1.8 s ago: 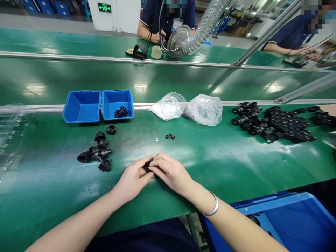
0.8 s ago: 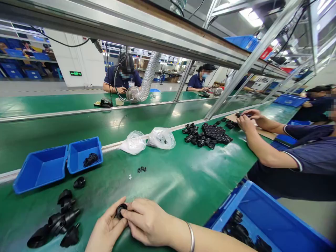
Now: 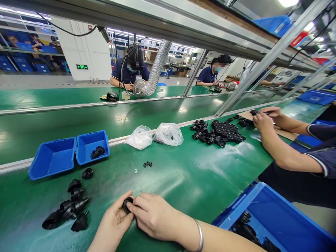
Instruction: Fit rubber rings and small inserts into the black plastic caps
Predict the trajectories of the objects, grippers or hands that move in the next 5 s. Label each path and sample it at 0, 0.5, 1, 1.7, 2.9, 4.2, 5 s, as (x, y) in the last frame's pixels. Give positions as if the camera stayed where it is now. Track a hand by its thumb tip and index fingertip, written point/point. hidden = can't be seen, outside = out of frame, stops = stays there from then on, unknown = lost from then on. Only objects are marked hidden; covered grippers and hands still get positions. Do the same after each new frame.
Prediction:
black plastic cap: (128, 204) (130, 208) (131, 218) (131, 221) hidden hidden hidden
black plastic cap: (88, 173) (88, 173) (88, 173) (88, 173) (88, 173) hidden (126, 197)
left hand: (136, 212)/(134, 193) (132, 204)/(134, 195) (131, 212)/(133, 192) (132, 216)/(137, 199) (122, 205)/(128, 193) (100, 176)/(98, 170) (126, 194)/(131, 193)
right hand: (135, 219)/(128, 208) (139, 213)/(128, 198) (129, 229)/(126, 211) (128, 234)/(126, 215) (136, 172)/(136, 175) (138, 174)/(139, 177) (138, 173)/(140, 174)

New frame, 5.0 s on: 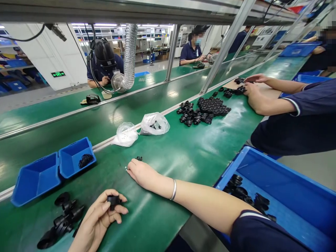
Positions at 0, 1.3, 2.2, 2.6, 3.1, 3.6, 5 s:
small black rubber ring: hidden hidden hidden hidden (140, 161) (115, 201) hidden
small white insert: (127, 169) (118, 189) hidden hidden hidden hidden hidden
left hand: (112, 198)/(119, 195) (118, 204)/(118, 189) (118, 210)/(121, 190) (118, 201)/(118, 189) (119, 201)/(119, 192) (123, 206)/(122, 194) (118, 207)/(119, 191)
right hand: (128, 171)/(131, 172) (121, 189)/(120, 192) (119, 205)/(113, 205) (135, 165)/(135, 168) (143, 161)/(143, 163) (118, 198)/(117, 200) (124, 207)/(108, 204)

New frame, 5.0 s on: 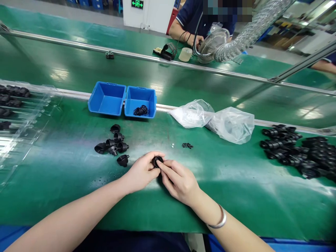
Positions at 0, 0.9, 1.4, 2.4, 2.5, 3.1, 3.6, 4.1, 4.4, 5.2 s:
black plastic cap: (157, 162) (157, 162) (162, 163) (161, 166) (161, 167) (172, 170) hidden hidden hidden hidden
black plastic cap: (123, 160) (123, 160) (123, 160) (123, 160) (123, 160) (123, 160) (132, 159) (141, 158) (146, 157) (157, 161)
left hand: (161, 170)/(165, 157) (159, 171)/(164, 156) (166, 163)/(169, 157) (167, 165)/(168, 159) (166, 165)/(167, 159) (168, 173)/(171, 158) (148, 160)/(150, 153) (131, 162)/(130, 162) (134, 166)/(144, 165) (157, 164)/(161, 159)
right hand: (164, 173)/(157, 162) (162, 173)/(156, 161) (175, 170)/(169, 158) (171, 174)/(165, 162) (166, 179)/(161, 164) (170, 176)/(170, 164) (243, 158)/(250, 152) (175, 146)/(173, 148) (178, 150)/(177, 152) (180, 150)/(178, 152)

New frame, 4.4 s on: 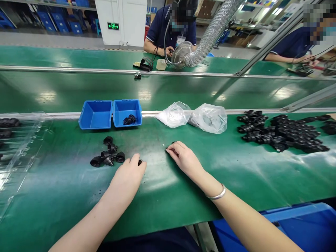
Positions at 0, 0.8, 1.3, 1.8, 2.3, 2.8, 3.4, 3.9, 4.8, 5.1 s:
black plastic cap: (140, 162) (151, 164) (153, 163) (151, 165) (151, 163) (154, 168) (154, 168) (154, 167) (154, 168) (152, 166)
small black rubber ring: hidden hidden hidden hidden hidden hidden hidden (179, 144) (155, 167) hidden
left hand: (131, 173)/(140, 171) (152, 167)/(154, 161) (159, 164)/(159, 159) (154, 159)/(156, 157) (161, 169)/(157, 157) (155, 174)/(160, 161) (155, 174)/(160, 161) (158, 172)/(158, 161) (157, 176)/(160, 164) (157, 175)/(158, 162)
right hand: (168, 150)/(168, 152) (170, 150)/(169, 152) (170, 151)/(168, 153) (170, 151)/(169, 154) (169, 154)/(167, 156) (160, 172)/(155, 172) (160, 170)/(157, 170) (182, 146)/(181, 147) (160, 171)/(156, 170) (158, 175)/(151, 168)

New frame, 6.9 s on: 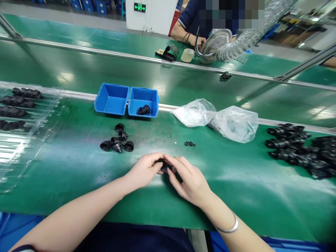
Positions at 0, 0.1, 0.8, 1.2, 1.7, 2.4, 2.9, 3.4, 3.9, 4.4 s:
black plastic cap: (165, 166) (165, 168) (265, 151) hidden hidden hidden hidden hidden hidden hidden
black plastic cap: (129, 146) (129, 146) hidden hidden (157, 161) (158, 160) (158, 162) (160, 165) stops
small black rubber ring: hidden hidden hidden hidden hidden hidden hidden hidden (196, 144) (163, 165)
left hand: (166, 165)/(174, 161) (164, 164)/(172, 160) (132, 150)/(135, 138) (130, 150)/(139, 140) (162, 166)/(165, 157) (157, 166)/(164, 153) (156, 166)/(167, 155) (164, 171)/(169, 161) (165, 171)/(169, 161) (163, 173)/(169, 163)
right hand: (171, 171)/(166, 155) (166, 173)/(161, 157) (253, 157)/(265, 151) (182, 145)/(181, 146) (179, 142)/(177, 144) (164, 166)/(159, 162) (164, 166)/(160, 167) (202, 145)/(199, 145) (201, 145)/(196, 147) (167, 170)/(163, 167)

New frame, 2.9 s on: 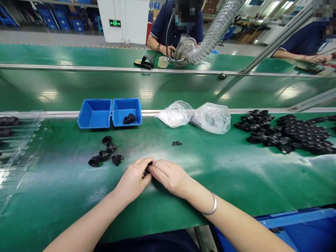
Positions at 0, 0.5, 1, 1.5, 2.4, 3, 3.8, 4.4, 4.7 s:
small black rubber ring: hidden hidden (180, 143) (153, 170) hidden hidden hidden hidden hidden
left hand: (147, 173)/(155, 160) (155, 176)/(158, 165) stops
right hand: (153, 171)/(150, 173) (185, 144)/(183, 144) (185, 144)/(182, 146) (157, 175)/(153, 172) (158, 181)/(148, 170) stops

